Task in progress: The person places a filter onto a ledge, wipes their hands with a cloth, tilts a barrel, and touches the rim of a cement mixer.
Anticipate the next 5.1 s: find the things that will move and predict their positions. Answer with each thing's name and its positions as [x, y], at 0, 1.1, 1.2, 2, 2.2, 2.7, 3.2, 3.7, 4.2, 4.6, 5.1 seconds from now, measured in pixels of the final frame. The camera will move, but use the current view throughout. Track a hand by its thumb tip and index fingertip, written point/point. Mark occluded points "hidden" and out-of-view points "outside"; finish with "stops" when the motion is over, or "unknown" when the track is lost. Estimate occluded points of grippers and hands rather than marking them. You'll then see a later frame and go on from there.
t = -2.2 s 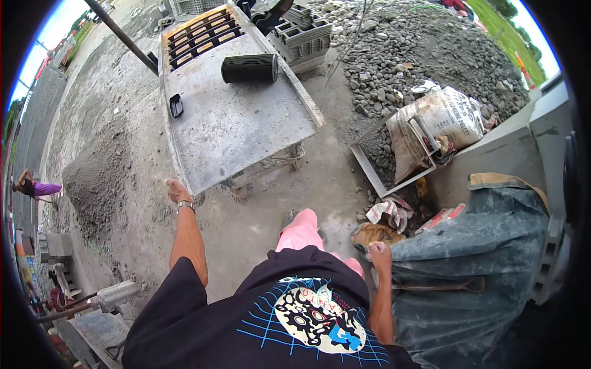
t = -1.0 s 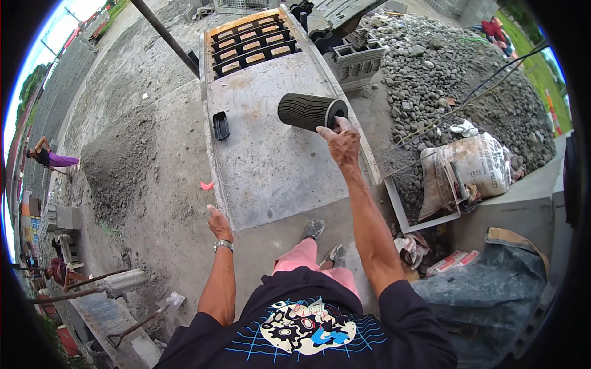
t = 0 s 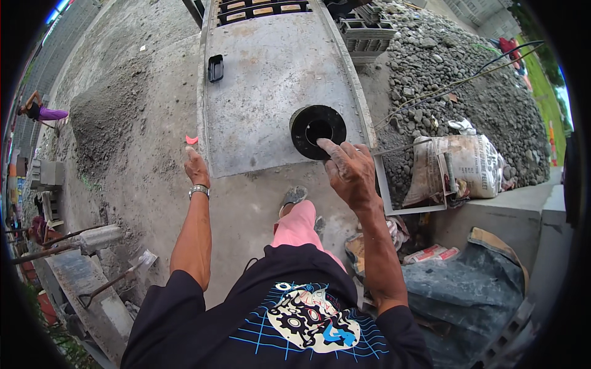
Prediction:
black cylindrical pleated filter: [318, 132] [328, 118] [329, 118] [347, 126] [352, 139] [353, 166] [354, 169] [350, 160] [342, 157] [343, 160] [348, 162]
left hand: [187, 146]/[199, 164] [187, 139]/[198, 156] [188, 138]/[198, 155] [206, 125]/[214, 142] [203, 122]/[210, 142] [143, 145]/[156, 160] [123, 171]/[136, 180] [123, 173]/[130, 184] [124, 175]/[133, 184] stops
right hand: [333, 162]/[323, 142] [337, 146]/[338, 122] [338, 146]/[339, 122] [336, 132]/[380, 108] [378, 141]/[392, 131] [390, 170]/[374, 153] [381, 169]/[362, 153] [393, 168]/[377, 151] [381, 163]/[385, 149] [386, 166]/[382, 149] [392, 166]/[381, 150]

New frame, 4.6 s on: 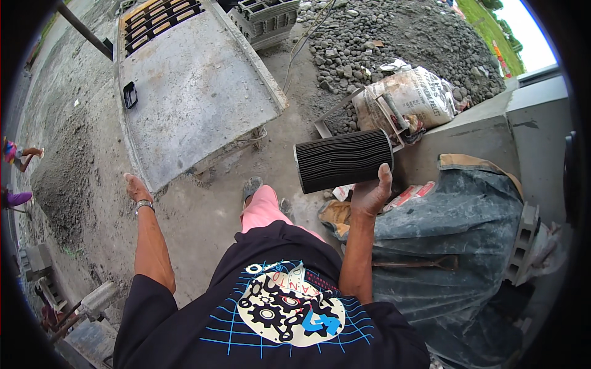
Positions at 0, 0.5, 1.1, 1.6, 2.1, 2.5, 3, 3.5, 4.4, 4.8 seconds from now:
black cylindrical pleated filter: [344, 161] [349, 162] [329, 161] [326, 163] [332, 153] [329, 154] [319, 161] [307, 172] [318, 173] [335, 168]
left hand: [125, 173]/[136, 182] [126, 173]/[137, 182] [124, 183]/[137, 191] stops
right hand: [386, 167]/[382, 149] [392, 166]/[382, 151] [365, 157]/[377, 147] [353, 158]/[372, 143] [327, 170]/[369, 141] [321, 176]/[360, 146] [314, 182]/[350, 152] [324, 177]/[352, 147] [361, 162]/[362, 146] [376, 159]/[369, 148]

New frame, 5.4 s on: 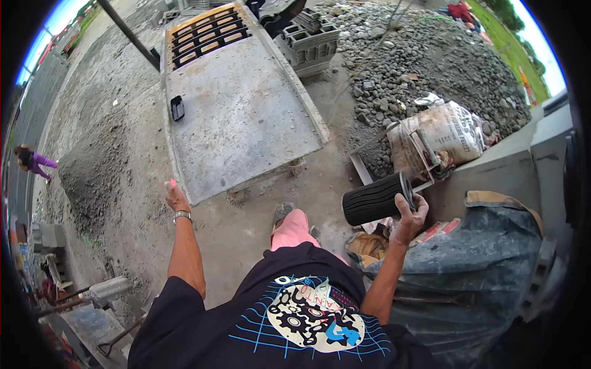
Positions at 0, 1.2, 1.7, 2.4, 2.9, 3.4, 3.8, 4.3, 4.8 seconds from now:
black cylindrical pleated filter: [377, 200] [428, 254] [460, 234] [548, 191] [547, 182] stops
left hand: [164, 182]/[178, 192] [227, 183]/[227, 189] [283, 201]/[281, 209] [309, 160]/[308, 167] [320, 169]/[321, 178] [331, 165]/[329, 173] [335, 164]/[334, 173] [323, 172]/[321, 180] [451, 184]/[446, 197]
right hand: [400, 195]/[414, 194] [438, 254]/[443, 262] [469, 234]/[472, 245] [554, 188]/[558, 202] [551, 176]/[557, 198] [539, 175]/[547, 195] [537, 174]/[546, 195] [532, 209]/[526, 185] [461, 193]/[460, 185]

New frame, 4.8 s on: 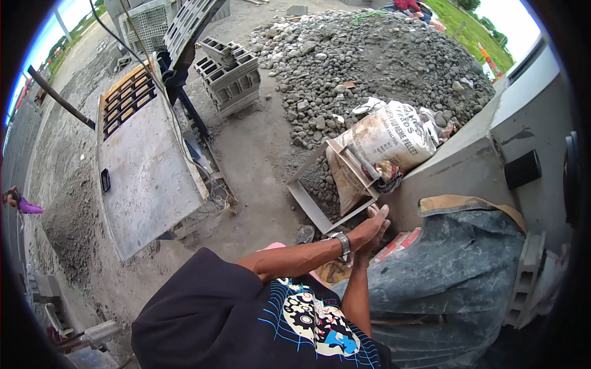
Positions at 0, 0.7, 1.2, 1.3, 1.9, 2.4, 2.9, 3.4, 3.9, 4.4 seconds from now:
red and white striped cloth: [388, 174] [388, 174] [388, 174] [388, 174] [398, 178] [441, 204] [384, 268] [288, 300] [260, 291] [289, 295]
left hand: [374, 212]/[377, 224] [227, 241]/[225, 247] [214, 242]/[212, 250] [213, 242]/[211, 250] [227, 231]/[226, 239] [305, 216]/[306, 223] [345, 265]/[346, 273] [299, 281]/[318, 294] [287, 291]/[293, 291] [301, 303]/[306, 295]
right hand: [387, 221]/[390, 209] [314, 315]/[311, 318] [368, 201]/[371, 203] [375, 190]/[379, 192] [416, 187]/[416, 189] [479, 228]/[478, 220] [420, 270]/[418, 267] [300, 299]/[298, 296] [291, 316]/[298, 291] [300, 325]/[295, 301]

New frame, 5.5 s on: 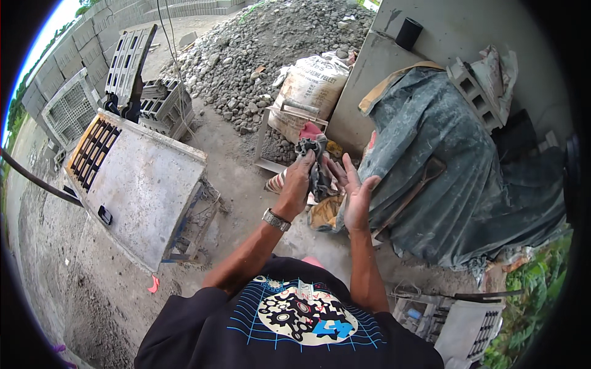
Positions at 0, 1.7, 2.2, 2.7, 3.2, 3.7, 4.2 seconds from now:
red and white striped cloth: [312, 164] [324, 190] [331, 195] [334, 199] [324, 193] [310, 181] [313, 197]
left hand: [313, 154]/[327, 155] [362, 202]/[359, 184] [331, 145]/[325, 136] [346, 209]/[337, 182] [312, 189]/[312, 187] [278, 174]/[280, 172] [285, 184]/[289, 187]
right hand: [376, 178]/[343, 157] [354, 190]/[351, 180] [344, 189]/[346, 179] [364, 189]/[352, 185] [340, 194]/[332, 196] [339, 218]/[337, 223] [297, 232]/[308, 208]

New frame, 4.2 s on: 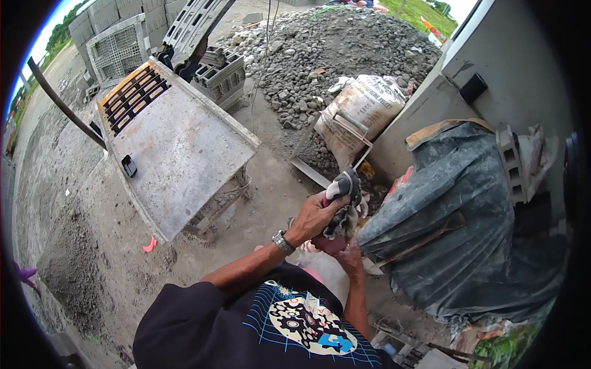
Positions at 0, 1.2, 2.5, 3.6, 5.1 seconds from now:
red and white striped cloth: [340, 210] [344, 143] [344, 143] [344, 143] hidden
left hand: [346, 200]/[346, 202] [217, 265]/[218, 270] [332, 309]/[329, 303] [346, 328]/[340, 325] outside
right hand: [330, 244]/[345, 224] [358, 167]/[366, 159] [355, 348]/[338, 330] outside outside

